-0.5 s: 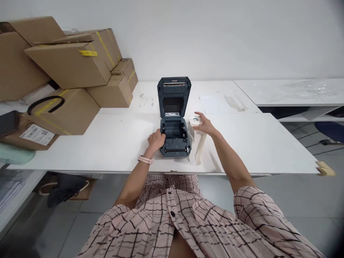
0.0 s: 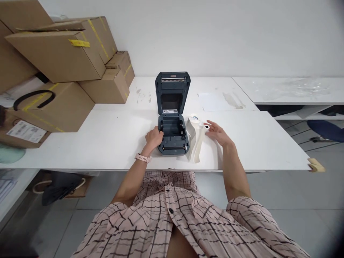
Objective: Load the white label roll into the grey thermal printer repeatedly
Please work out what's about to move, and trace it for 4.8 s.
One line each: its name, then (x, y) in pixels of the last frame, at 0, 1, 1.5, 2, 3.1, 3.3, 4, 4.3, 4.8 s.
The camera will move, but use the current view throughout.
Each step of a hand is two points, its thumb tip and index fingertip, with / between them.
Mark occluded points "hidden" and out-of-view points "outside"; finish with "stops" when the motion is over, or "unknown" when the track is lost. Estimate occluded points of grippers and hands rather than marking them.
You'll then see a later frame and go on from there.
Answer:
grey thermal printer: (172, 119) (172, 119) (172, 119) (172, 119) (174, 129) (172, 131) stops
small white label roll: (205, 130) (170, 132) stops
right hand: (206, 133)/(206, 123) (179, 146)/(169, 141) (174, 155)/(165, 149) (175, 156)/(167, 149) (193, 111)/(183, 101) (179, 138)/(175, 128) (180, 142)/(174, 138) (179, 143)/(174, 138) (176, 142)/(174, 138)

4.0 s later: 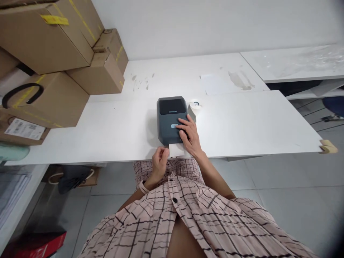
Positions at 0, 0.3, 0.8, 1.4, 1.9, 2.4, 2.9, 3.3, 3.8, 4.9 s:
grey thermal printer: (173, 120) (172, 121) (173, 121) (175, 117) (171, 106) stops
small white label roll: (172, 120) (172, 120) (172, 120) (172, 120) (172, 120) (173, 121) (173, 124) (212, 125) (205, 122) (205, 122)
left hand: (169, 147)/(167, 150) (179, 147)/(173, 157) (178, 150)/(174, 159) (160, 125)/(156, 116) (166, 120)/(158, 110) (164, 121)/(159, 110) stops
right hand: (181, 131)/(175, 127) (181, 132)/(175, 127) (178, 131)/(174, 127) (201, 119)/(198, 102) (185, 78)/(188, 60) (168, 116)/(171, 118) (173, 126)/(164, 120) (211, 128)/(206, 121) (208, 121)/(206, 105) (210, 115)/(209, 101)

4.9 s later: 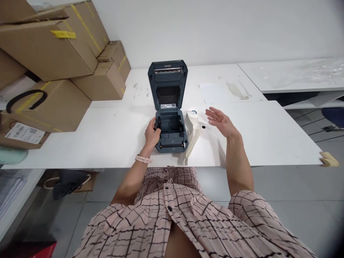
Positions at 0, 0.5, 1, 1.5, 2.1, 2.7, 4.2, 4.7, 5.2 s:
grey thermal printer: (169, 113) (170, 114) (170, 114) (170, 115) (169, 115) (170, 125) (171, 127) stops
large white label roll: (193, 116) (198, 108) (169, 124) stops
left hand: (160, 129)/(156, 117) (159, 130)/(155, 117) (160, 128)/(157, 116) (159, 127)/(156, 116) (180, 147)/(178, 134) (170, 165)/(175, 162) (171, 157)/(169, 163) (153, 152)/(155, 155) (158, 146)/(154, 134)
right hand: (207, 123)/(206, 109) (193, 109)/(191, 101) (166, 133)/(165, 123) (166, 154)/(162, 143) (188, 77)/(186, 62) (183, 127)/(174, 123) (183, 142)/(174, 141) (169, 143)/(165, 134) (181, 146)/(187, 131)

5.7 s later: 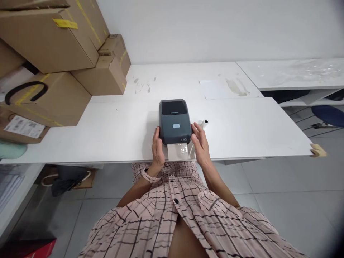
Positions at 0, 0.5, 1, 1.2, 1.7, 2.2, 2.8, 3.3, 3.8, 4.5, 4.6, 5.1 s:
grey thermal printer: (175, 122) (174, 113) (173, 109) stops
large white label roll: (173, 119) (173, 119) (173, 119) (173, 119) (173, 118) (203, 99) (194, 106) stops
small white label roll: (204, 124) (204, 124) (204, 124) (204, 124) (204, 124) (204, 124) (204, 124) (184, 117) (171, 122) stops
left hand: (158, 139)/(158, 128) (161, 110)/(156, 99) (162, 124)/(161, 122) (162, 123)/(161, 125) (161, 124)/(162, 125) (161, 124)/(162, 126) (161, 124)/(162, 126) (161, 124)/(162, 125) (162, 123)/(163, 124) (166, 122)/(163, 119) stops
right hand: (192, 135)/(194, 123) (198, 86)/(203, 66) (181, 70)/(189, 47) (173, 107)/(167, 92) (178, 126)/(165, 106) (198, 100)/(202, 88) (205, 117)/(203, 106) (186, 122)/(180, 116) (172, 124)/(168, 121) (171, 142)/(166, 136) stops

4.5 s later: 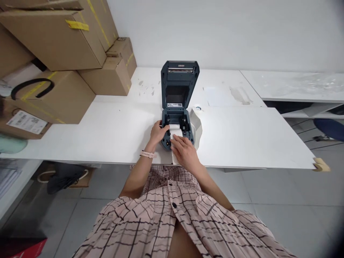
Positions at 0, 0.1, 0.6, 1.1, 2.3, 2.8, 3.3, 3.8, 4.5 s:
grey thermal printer: (177, 113) (177, 112) (177, 112) (176, 112) (177, 126) (179, 126) (179, 126) (179, 123) (177, 113)
left hand: (168, 126)/(166, 122) (168, 126)/(166, 122) (168, 125)/(165, 122) (170, 125)/(166, 122) (173, 132)/(162, 121) (169, 150)/(169, 160) (177, 156)/(171, 165) (160, 137)/(159, 135) (171, 126)/(163, 114)
right hand: (172, 147)/(168, 140) (171, 147)/(168, 141) (171, 148)/(168, 141) (175, 151)/(170, 143) (188, 133)/(181, 123) (189, 133)/(182, 130) (179, 138)/(178, 132) (191, 137)/(190, 122) (193, 62)/(201, 44)

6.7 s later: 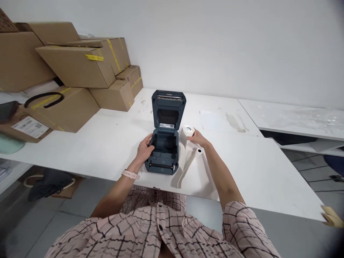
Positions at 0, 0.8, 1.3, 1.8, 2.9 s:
grey thermal printer: (165, 134) (167, 133) (168, 133) (165, 136) (162, 148)
large white label roll: (187, 135) (164, 143) (165, 143) (165, 143) hidden
right hand: (185, 137)/(186, 130) (164, 151)/(163, 141) (151, 168)/(155, 153) (151, 174)/(155, 159) (171, 158)/(166, 151)

